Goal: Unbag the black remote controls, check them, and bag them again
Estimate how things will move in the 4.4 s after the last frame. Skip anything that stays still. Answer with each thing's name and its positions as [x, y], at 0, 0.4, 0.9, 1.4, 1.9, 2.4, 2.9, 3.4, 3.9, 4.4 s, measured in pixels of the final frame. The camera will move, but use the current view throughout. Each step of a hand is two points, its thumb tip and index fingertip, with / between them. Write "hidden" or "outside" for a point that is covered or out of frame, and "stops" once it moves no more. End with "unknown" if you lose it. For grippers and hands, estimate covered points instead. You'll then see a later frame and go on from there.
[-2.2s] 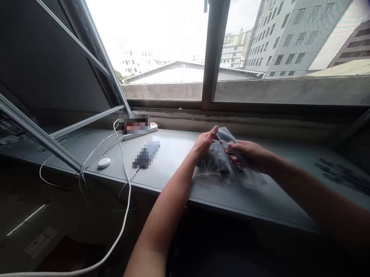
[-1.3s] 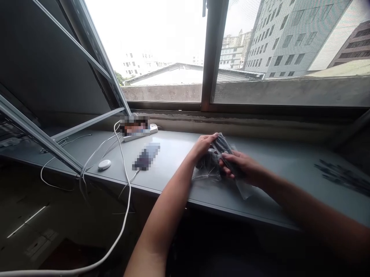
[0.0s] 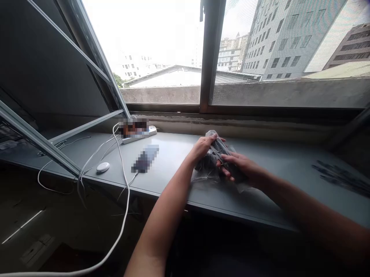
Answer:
black remote control: [226, 158] [226, 158] [227, 159] [227, 160] [227, 160] [226, 157] [227, 159] [228, 159] [231, 161] [237, 161]
clear plastic sleeve: [228, 160] [226, 158] [223, 154] [221, 153] [221, 152] [217, 147] [217, 149] [216, 147] [214, 144] [199, 133]
left hand: [220, 133]/[225, 143] [221, 134]/[225, 145] [222, 137]/[222, 148] [219, 135]/[224, 143] [221, 136]/[221, 146] [215, 131]/[219, 141] [217, 134]/[214, 145] [218, 136]/[218, 147] [221, 137]/[219, 148] [192, 126]/[197, 127]
right hand: [220, 155]/[219, 162] [220, 154]/[218, 162] [221, 154]/[218, 161] [220, 154]/[216, 161] [220, 154]/[217, 160] [220, 156]/[219, 156] [221, 154]/[219, 157] [222, 154]/[220, 156] [222, 153]/[221, 156] [226, 150]/[222, 153]

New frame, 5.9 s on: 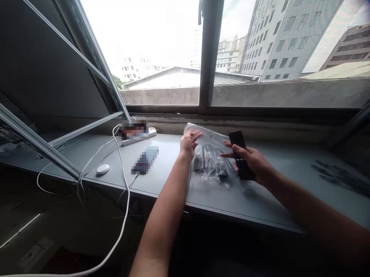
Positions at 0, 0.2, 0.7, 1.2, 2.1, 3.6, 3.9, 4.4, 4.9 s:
black remote control: [242, 155] [243, 155] [239, 162] [240, 158] [239, 162] [240, 161] [239, 166] [243, 164] [241, 162]
clear plastic sleeve: [208, 137] [208, 138] [204, 150] [215, 149] [212, 149] [212, 150] [214, 152] [224, 167] [215, 150]
left hand: [194, 134]/[193, 130] [193, 136]/[190, 130] [199, 132]/[200, 122] [195, 123]/[209, 127] [208, 134]/[211, 125] [210, 137]/[210, 132] [212, 142]/[211, 143] [217, 145]/[221, 140] [212, 138]/[219, 132]
right hand: [230, 145]/[225, 145] [231, 146]/[228, 149] [228, 148]/[218, 155] [232, 145]/[220, 149] [228, 151]/[217, 155] [229, 148]/[220, 152] [231, 153]/[222, 161] [243, 146]/[227, 160] [236, 145]/[217, 154]

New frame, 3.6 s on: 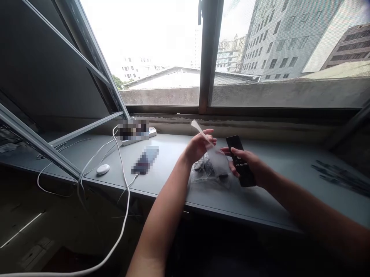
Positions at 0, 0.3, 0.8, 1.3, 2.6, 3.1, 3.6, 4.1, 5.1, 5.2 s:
black remote control: [240, 161] [239, 166] [243, 164] [241, 162] [237, 161] [233, 155] [234, 157] [230, 153] [232, 152] [232, 150]
clear plastic sleeve: [212, 150] [214, 152] [224, 167] [215, 150] [170, 156] stops
left hand: [210, 137]/[210, 132] [212, 142]/[211, 143] [217, 145]/[221, 140] [212, 138]/[219, 132] [182, 152]/[182, 149] [195, 143]/[196, 137] [201, 142]/[203, 136] [201, 142]/[199, 131] stops
right hand: [229, 148]/[220, 152] [231, 153]/[222, 161] [243, 146]/[227, 160] [236, 145]/[217, 154] [234, 149]/[222, 147] [233, 148]/[222, 144] [232, 149]/[225, 146] [231, 151]/[222, 148] stops

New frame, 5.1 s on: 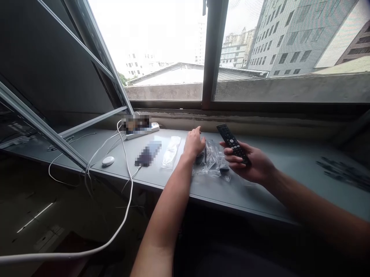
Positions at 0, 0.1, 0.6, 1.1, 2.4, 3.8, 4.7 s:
black remote control: [234, 145] [234, 144] [233, 143] [234, 145] hidden [246, 154] [241, 151]
left hand: [203, 137]/[201, 127] [203, 137]/[201, 127] [203, 138]/[202, 127] [203, 138]/[202, 128] [205, 136]/[208, 131] stops
right hand: [234, 143]/[223, 140] [234, 143]/[223, 141] [234, 141]/[223, 141] [236, 140]/[225, 140] [225, 153]/[226, 145] [241, 150]/[247, 142] [233, 152]/[230, 147]

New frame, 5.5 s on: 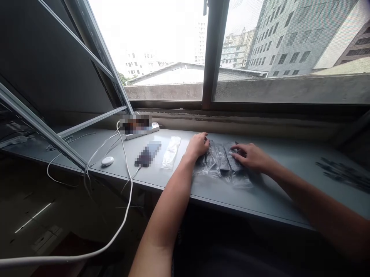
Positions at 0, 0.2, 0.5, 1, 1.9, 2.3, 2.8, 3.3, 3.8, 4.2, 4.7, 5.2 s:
black remote control: [233, 158] [234, 159] [236, 152] [227, 149] [226, 152] [227, 154] [228, 154] [227, 155] [228, 155] [228, 155] [230, 157] [230, 158]
clear plastic sleeve: [237, 165] [238, 166] [239, 157] [230, 157] [231, 161] [229, 159] [229, 158] [225, 153] [224, 150] stops
left hand: [208, 140]/[209, 135] [208, 140]/[209, 135] [215, 139]/[216, 135] [224, 134]/[220, 136] [218, 127]/[216, 138] [219, 130]/[213, 143] [220, 131]/[215, 143] [218, 130]/[212, 145] [219, 128]/[214, 145] [221, 129]/[215, 144] [222, 131]/[217, 145] [224, 133]/[216, 147]
right hand: [231, 154]/[230, 150] [234, 152]/[230, 150] [236, 145]/[234, 139] [230, 145]/[231, 138] [220, 156]/[222, 160] [220, 156]/[222, 161] [220, 155]/[222, 160] [221, 155]/[224, 165] [220, 155]/[223, 161] stops

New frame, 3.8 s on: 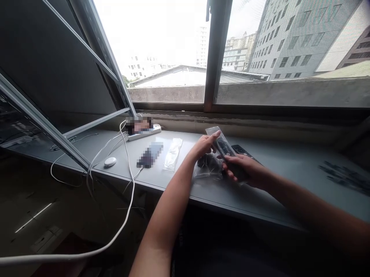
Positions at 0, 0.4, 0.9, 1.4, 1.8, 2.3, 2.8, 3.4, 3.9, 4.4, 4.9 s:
black remote control: [230, 157] [231, 157] [232, 159] [232, 161] [234, 162] [235, 162] [237, 164] [235, 160] [234, 159] [246, 150] [244, 151]
clear plastic sleeve: [226, 152] [226, 152] [226, 152] [226, 151] [225, 151] [226, 151] [226, 149] [221, 140] [207, 133] [208, 131] [211, 133]
left hand: [221, 130]/[216, 147] [223, 131]/[217, 147] [224, 134]/[219, 147] [226, 135]/[218, 149] [226, 137]/[219, 151] [227, 139]/[217, 150] [227, 139]/[222, 149] [224, 134]/[218, 147] [206, 124]/[207, 131] [208, 127]/[208, 126] [209, 126]/[210, 130]
right hand: [222, 157]/[225, 163] [223, 157]/[224, 162] [222, 157]/[225, 161] [222, 157]/[225, 161] [223, 156]/[224, 162] [222, 156]/[224, 165] [223, 155]/[224, 163] [225, 154]/[224, 161] [225, 156]/[224, 157] [237, 144]/[235, 140] [235, 146]/[231, 143]

